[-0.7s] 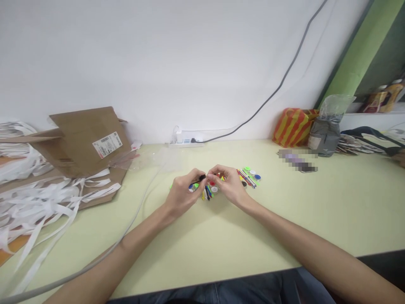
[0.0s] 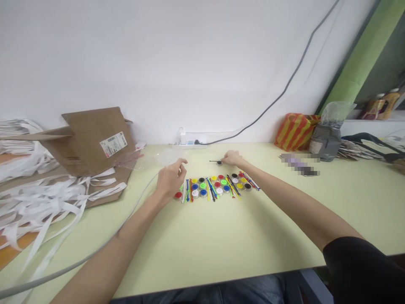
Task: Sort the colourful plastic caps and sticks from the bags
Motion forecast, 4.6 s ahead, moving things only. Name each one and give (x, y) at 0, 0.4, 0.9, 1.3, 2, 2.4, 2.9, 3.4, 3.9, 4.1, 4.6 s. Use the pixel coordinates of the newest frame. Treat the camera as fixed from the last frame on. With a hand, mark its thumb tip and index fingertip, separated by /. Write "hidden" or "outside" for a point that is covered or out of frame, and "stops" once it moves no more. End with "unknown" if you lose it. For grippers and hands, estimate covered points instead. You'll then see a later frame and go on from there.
green plastic cap: (180, 188) (180, 188) (179, 180) (178, 175) (182, 173) (184, 172) (202, 175) (209, 181) (211, 180) (210, 180) (205, 176)
green plastic stick: (185, 191) (185, 191) (185, 191) (185, 191) (190, 175) (193, 168) (217, 168) (210, 179) (209, 181) (208, 182) (206, 177)
left hand: (183, 168)/(188, 164) (181, 171)/(185, 173) (182, 185)/(172, 187) (179, 176)/(179, 176) (184, 188)/(188, 186) (189, 174)/(189, 172) (204, 178)/(207, 172) (214, 182)/(213, 181) (217, 185)/(220, 175) (215, 183)/(218, 178) (211, 179)/(211, 168)
right hand: (221, 161)/(224, 163) (222, 156)/(223, 156) (218, 172)/(211, 169) (188, 190)/(187, 195) (183, 190)/(182, 195) (193, 171)/(194, 172) (217, 167)/(218, 169) (216, 177)/(217, 181) (216, 178)/(219, 180) (214, 178)/(217, 180) (215, 176)/(213, 176)

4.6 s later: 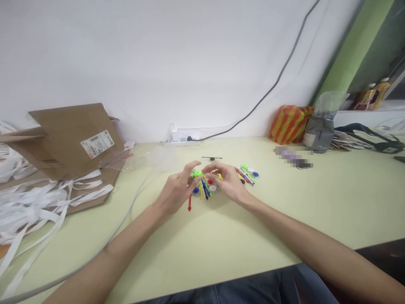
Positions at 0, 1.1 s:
green plastic cap: (197, 174) (209, 165)
green plastic stick: (197, 175) (209, 163)
left hand: (201, 178)/(201, 166) (184, 191)/(177, 198)
right hand: (205, 174)/(203, 174) (213, 161)/(214, 159)

